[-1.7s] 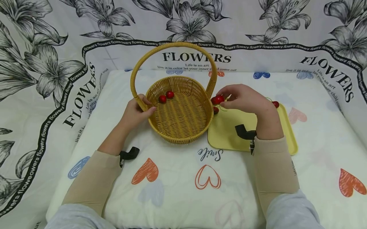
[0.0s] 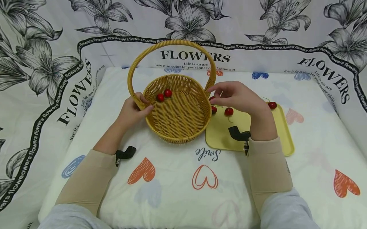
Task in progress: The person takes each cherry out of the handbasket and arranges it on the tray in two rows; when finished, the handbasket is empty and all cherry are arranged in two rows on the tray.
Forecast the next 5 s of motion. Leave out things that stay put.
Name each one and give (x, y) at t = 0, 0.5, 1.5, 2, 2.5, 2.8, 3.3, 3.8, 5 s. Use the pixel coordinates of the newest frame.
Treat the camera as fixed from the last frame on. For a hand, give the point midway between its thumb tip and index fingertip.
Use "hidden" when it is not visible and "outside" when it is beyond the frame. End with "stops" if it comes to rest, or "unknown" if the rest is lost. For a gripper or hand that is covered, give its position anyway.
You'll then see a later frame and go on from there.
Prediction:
red cherry: (160, 97) (160, 97) (160, 98) (162, 101) (161, 93) (175, 99) (221, 103) (248, 106) (249, 113)
right hand: (206, 97) (161, 78) (156, 100) (157, 106) (155, 98) (168, 102) (216, 106) (242, 108) (237, 98)

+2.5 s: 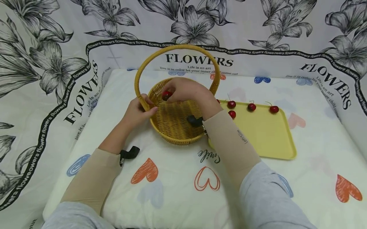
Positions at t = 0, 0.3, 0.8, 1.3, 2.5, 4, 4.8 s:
red cherry: (166, 95) (180, 101) (225, 105) (251, 109) (252, 116) stops
right hand: (160, 100) (173, 104) (219, 108) (245, 110) (240, 100) (168, 100) (168, 94)

